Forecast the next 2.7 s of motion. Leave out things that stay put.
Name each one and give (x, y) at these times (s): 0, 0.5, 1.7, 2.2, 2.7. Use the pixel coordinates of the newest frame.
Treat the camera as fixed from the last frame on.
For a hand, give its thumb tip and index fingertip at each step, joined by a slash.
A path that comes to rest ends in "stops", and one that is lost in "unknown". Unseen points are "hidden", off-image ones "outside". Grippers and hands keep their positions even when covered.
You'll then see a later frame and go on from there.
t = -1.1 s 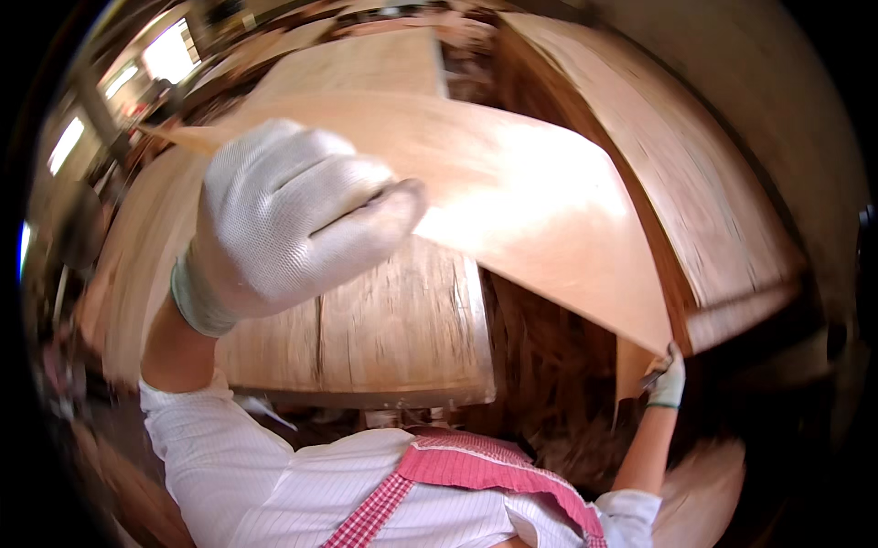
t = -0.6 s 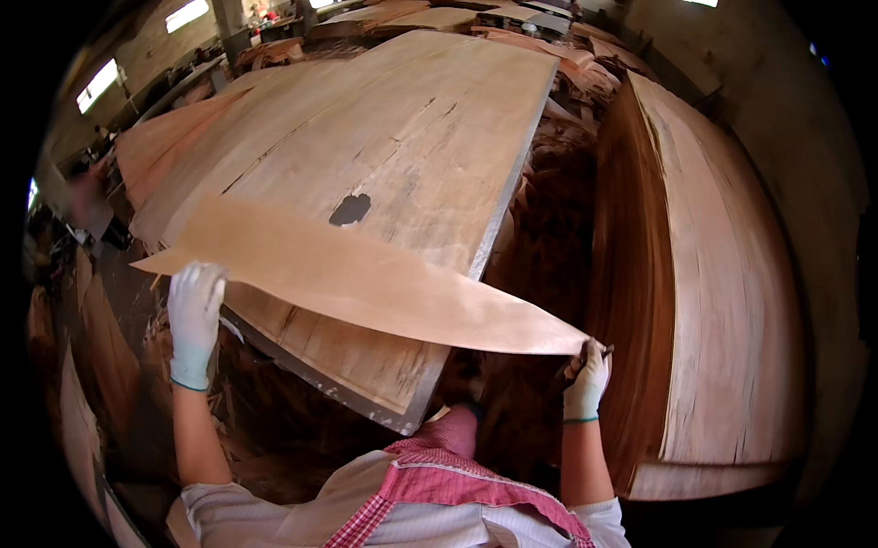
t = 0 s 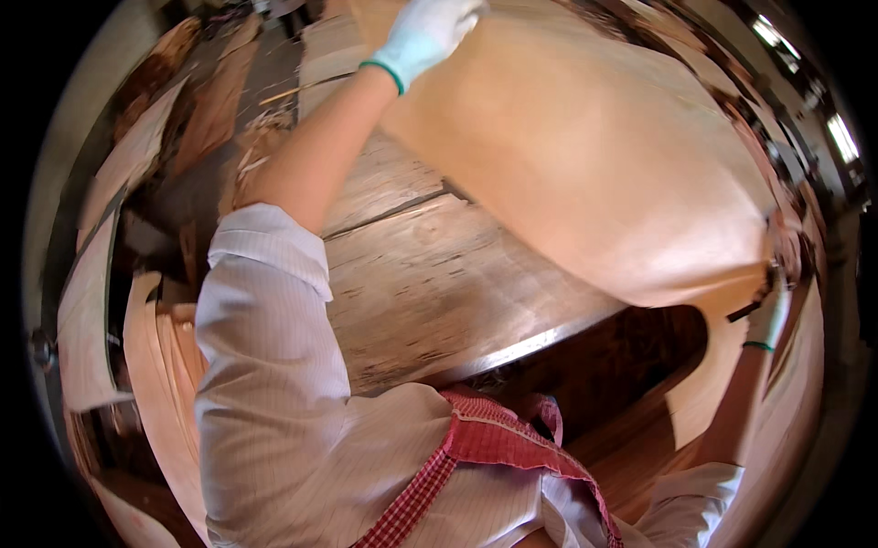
thin wood veneer strip: (583, 158) (627, 125) (518, 191) (478, 209) (423, 469)
small dark-handled knife: (759, 295) (729, 188) hidden (664, 137) (507, 158)
left hand: (471, 21)/(470, 11) (269, 148)/(258, 135) (386, 252)/(393, 252) (358, 326)/(351, 313) outside
right hand: (778, 264)/(770, 262) (738, 140)/(730, 152) (641, 183)/(632, 190) (666, 107)/(662, 111) (483, 116)/(484, 126)

